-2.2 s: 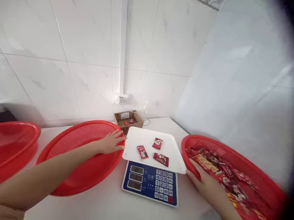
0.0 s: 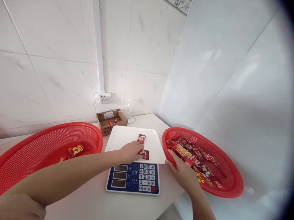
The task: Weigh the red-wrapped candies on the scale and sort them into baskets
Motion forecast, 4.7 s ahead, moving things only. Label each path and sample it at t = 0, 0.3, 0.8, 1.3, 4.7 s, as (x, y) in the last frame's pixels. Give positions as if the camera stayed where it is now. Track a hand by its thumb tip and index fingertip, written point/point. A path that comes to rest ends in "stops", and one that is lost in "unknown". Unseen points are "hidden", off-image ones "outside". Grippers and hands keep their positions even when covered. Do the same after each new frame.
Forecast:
dark red wrapped candy: (144, 155) (135, 148) (84, 159) hidden hidden
left hand: (143, 156)/(143, 151) (132, 152)/(136, 149) (97, 142)/(99, 145) (146, 143)/(145, 137) unknown
right hand: (169, 159)/(169, 150) (168, 159)/(169, 151) (168, 159)/(169, 151) (169, 160)/(169, 152) (172, 136)/(172, 131)

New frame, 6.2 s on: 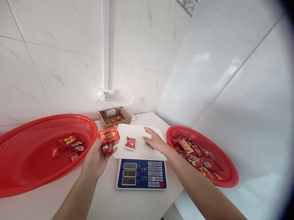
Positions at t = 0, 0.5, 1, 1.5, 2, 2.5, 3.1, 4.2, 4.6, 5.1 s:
red candy with white print: (130, 143) (130, 144) (136, 136) (140, 130) stops
small dark red candy: hidden (151, 141) (150, 141) (149, 141) (147, 136) stops
orange-red candy with yellow lettering: (109, 134) (109, 134) (110, 135) (110, 136) (112, 136) (127, 146) (131, 149) (125, 144) (130, 134) (132, 135)
dark red wrapped candy: (108, 149) (108, 149) (108, 150) (108, 150) (109, 151) (112, 153) (115, 155) (111, 146) (113, 147) (127, 152)
left hand: (105, 137)/(110, 132) (106, 137)/(110, 132) (106, 137)/(110, 135) (107, 138)/(112, 136) (109, 138)/(113, 135) (126, 145)/(127, 145) (120, 143)/(119, 143) (116, 140)/(112, 133) (117, 141)/(114, 135) (130, 155)/(121, 131)
right hand: (143, 137)/(142, 129) (128, 141)/(129, 140) (134, 135)/(135, 131) (148, 139)/(146, 134) (149, 138)/(145, 135) (132, 142)/(131, 144) (135, 145)/(137, 149) (129, 152)/(125, 147) (130, 144)/(127, 137) (130, 148)/(129, 149)

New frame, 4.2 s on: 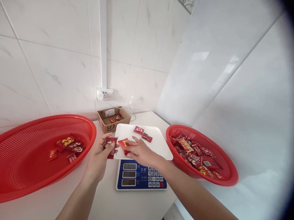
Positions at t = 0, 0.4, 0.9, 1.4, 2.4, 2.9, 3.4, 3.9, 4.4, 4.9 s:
orange-red candy with yellow lettering: (124, 145) (130, 135) stops
dark red wrapped candy: (110, 147) (112, 148) (126, 153) (137, 150) (142, 145) stops
red candy with round white logo: hidden hidden hidden hidden hidden hidden (178, 141) (158, 131) (152, 138) (143, 182)
left hand: (115, 140)/(111, 134) (116, 141)/(114, 135) (130, 156)/(120, 131) (128, 150)/(124, 137) (129, 149)/(125, 139) (131, 150)/(126, 141) (131, 150)/(126, 140) (128, 150)/(127, 141) (128, 149)/(127, 141) (150, 181)/(153, 181)
right hand: (129, 152)/(124, 148) (129, 144)/(127, 137) (130, 149)/(128, 150) (140, 148)/(140, 145) (167, 137)/(163, 132) (172, 140)/(170, 143) (180, 142)/(179, 143) (158, 132)/(156, 131) (150, 137)/(148, 135) (140, 188)/(144, 187)

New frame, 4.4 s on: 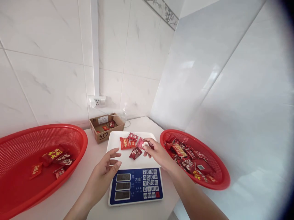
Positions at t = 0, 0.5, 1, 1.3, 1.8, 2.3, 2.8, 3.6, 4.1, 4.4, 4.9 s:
red candy with round white logo: (145, 145) (136, 196) outside outside (142, 204) (148, 153) (144, 154) (143, 154) (142, 154) stops
left hand: (120, 158)/(119, 149) (142, 193)/(145, 192) outside outside (143, 203)/(150, 188) (126, 176)/(125, 161) (124, 175)/(125, 162) (122, 177)/(125, 161) (116, 175)/(119, 160) (106, 168)/(109, 155) (113, 168)/(114, 158)
right hand: (143, 144)/(141, 142) (132, 202)/(137, 200) outside outside (140, 209)/(139, 219) (152, 153)/(149, 149) (143, 160)/(140, 154) (140, 158)/(138, 152) (145, 157)/(142, 155) (158, 159)/(157, 156) (141, 149)/(140, 144)

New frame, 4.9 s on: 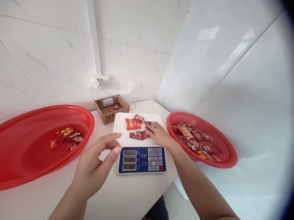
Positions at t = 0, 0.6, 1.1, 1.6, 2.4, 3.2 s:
left hand: (118, 145)/(119, 136) (118, 145)/(120, 137) (118, 147)/(120, 138) (119, 148)/(121, 139) (118, 146)/(121, 138) (148, 131)/(144, 130)
right hand: (146, 130)/(145, 125) (139, 122)/(139, 117) (132, 127)/(131, 121) (130, 128)/(130, 123) (141, 125)/(138, 120) (186, 143)/(183, 137)

